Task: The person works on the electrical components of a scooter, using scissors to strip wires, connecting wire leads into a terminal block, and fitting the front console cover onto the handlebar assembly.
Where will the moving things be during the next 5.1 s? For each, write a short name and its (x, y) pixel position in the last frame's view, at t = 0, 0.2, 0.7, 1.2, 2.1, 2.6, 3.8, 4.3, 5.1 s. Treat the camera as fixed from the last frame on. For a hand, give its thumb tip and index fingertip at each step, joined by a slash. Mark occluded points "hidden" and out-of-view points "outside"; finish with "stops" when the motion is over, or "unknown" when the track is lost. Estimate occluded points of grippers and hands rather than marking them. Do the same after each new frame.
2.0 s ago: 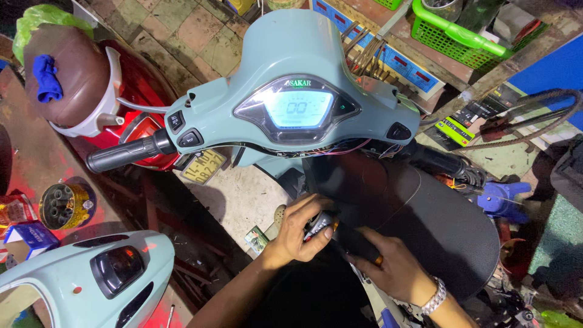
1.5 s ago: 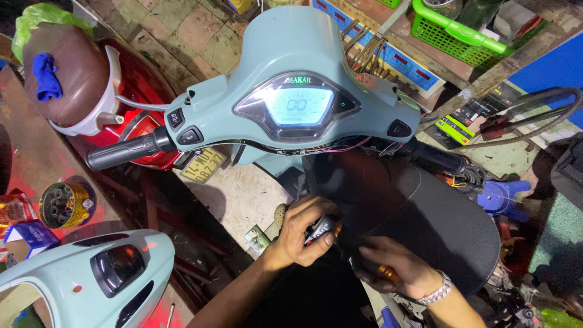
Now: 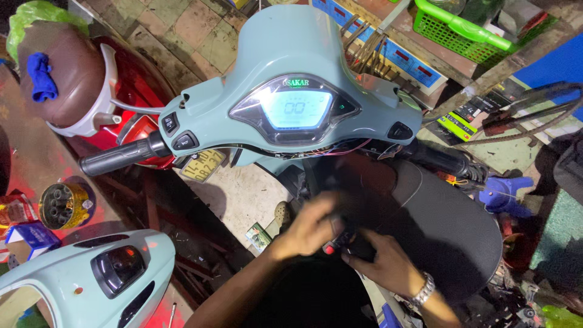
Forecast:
black throttle grip with red button and cable: (351, 242) (350, 251) (376, 241) (375, 204) (450, 218) (383, 173) (362, 149) (357, 202) (334, 243)
light blue console cover with speedometer: (292, 98) (292, 98) (292, 98) (292, 98) (285, 194) (278, 201) (282, 194) (284, 172) (284, 172)
left hand: (335, 217)/(340, 201) (326, 141)/(329, 141) (327, 208)/(323, 195) (285, 42)/(263, 10) (293, 254)/(278, 232) (282, 261)/(284, 253) (284, 225)/(285, 220) (318, 251)/(315, 222) (343, 249)/(342, 235)
right hand: (345, 261)/(349, 241) (344, 270)/(346, 249) (351, 246)/(348, 238) (345, 203)/(348, 197) (433, 202)/(435, 202) (367, 177)/(375, 157) (355, 160)/(357, 138) (334, 204)/(342, 188) (386, 142)/(385, 141)

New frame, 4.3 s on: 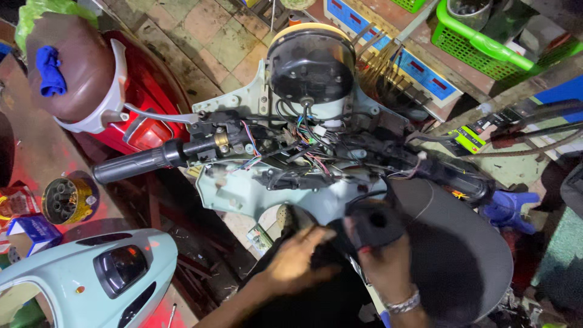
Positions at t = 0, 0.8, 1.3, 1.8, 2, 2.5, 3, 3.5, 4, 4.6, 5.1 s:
black throttle grip with red button and cable: (373, 224) (343, 260) (335, 246) (336, 239) (337, 237) (335, 237) (402, 209) (351, 123) (342, 122) (421, 154) (393, 262)
left hand: (326, 267)/(324, 237) (352, 268)/(350, 252) (355, 265)/(346, 243) (362, 256)/(356, 241) (362, 255)/(356, 245) (360, 259)/(352, 248) (366, 257)/(363, 233) (307, 141)/(318, 122) (305, 132)/(318, 123) (311, 131)/(321, 114) (357, 269)/(366, 259)
right hand: (349, 225)/(358, 208) (393, 154)/(393, 152) (389, 152)/(390, 151) (388, 152)/(389, 151) (387, 152)/(389, 151) (389, 157)/(392, 156) (378, 216)/(376, 204) (343, 149)/(357, 130) (339, 144)/(349, 124) (385, 182)/(396, 163) (355, 271)/(367, 260)

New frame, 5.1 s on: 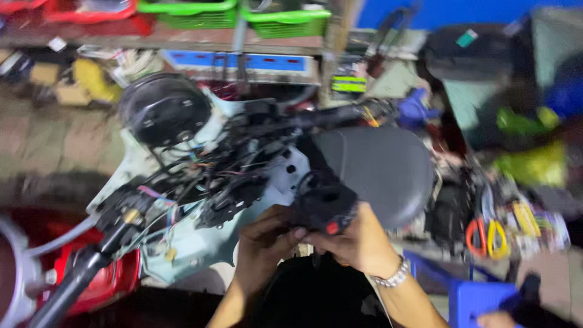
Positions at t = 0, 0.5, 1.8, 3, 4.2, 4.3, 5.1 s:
black throttle grip with red button and cable: (325, 210) (322, 261) outside outside outside outside outside
left hand: (304, 235)/(306, 223) (291, 268)/(295, 264) outside outside/(506, 327) outside outside (579, 278)/(577, 266)
right hand: (306, 239)/(309, 223) (298, 288)/(304, 261) outside outside outside outside (564, 257)/(578, 253)

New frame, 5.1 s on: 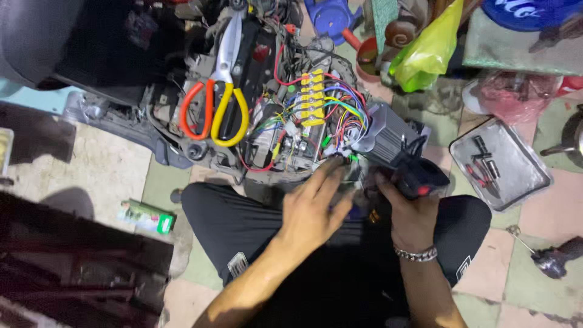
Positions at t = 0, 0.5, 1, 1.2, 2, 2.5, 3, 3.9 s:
black throttle grip with red button and cable: (412, 180) (400, 210) (412, 217) (414, 213) (411, 204) (402, 203) (411, 205) (410, 203)
left hand: (349, 198)/(342, 174) (352, 224)/(345, 212) (362, 240)/(355, 228) (366, 234)/(356, 220) (372, 235)/(365, 224) (366, 223)/(363, 216) (363, 224)/(357, 216) (363, 230)/(356, 229)
right hand: (379, 180)/(398, 173) (373, 199)/(383, 193) (378, 213)/(385, 205) (380, 212)/(385, 204) (383, 200)/(396, 197) (372, 202)/(382, 198) (381, 199)/(397, 193) (381, 194)/(391, 189)

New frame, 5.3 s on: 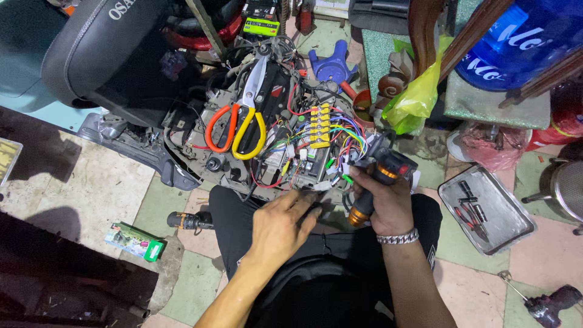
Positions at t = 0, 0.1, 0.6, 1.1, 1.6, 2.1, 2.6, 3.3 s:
black throttle grip with red button and cable: (378, 179) (383, 182) (410, 234) (412, 228) (382, 208) (380, 204) (379, 198) (373, 195)
left hand: (318, 212)/(314, 199) (320, 217)/(312, 193) (384, 228)/(380, 217) (361, 211)/(361, 207) (350, 206)/(341, 204) (326, 162)/(321, 147) (329, 161)/(330, 156) (338, 163)/(339, 158)
right hand: (352, 173)/(367, 171) (356, 177)/(369, 174) (379, 242)/(384, 226) (382, 224)/(393, 210) (350, 204)/(354, 197) (356, 199)/(359, 188) (358, 189)/(360, 183) (347, 190)/(353, 183)

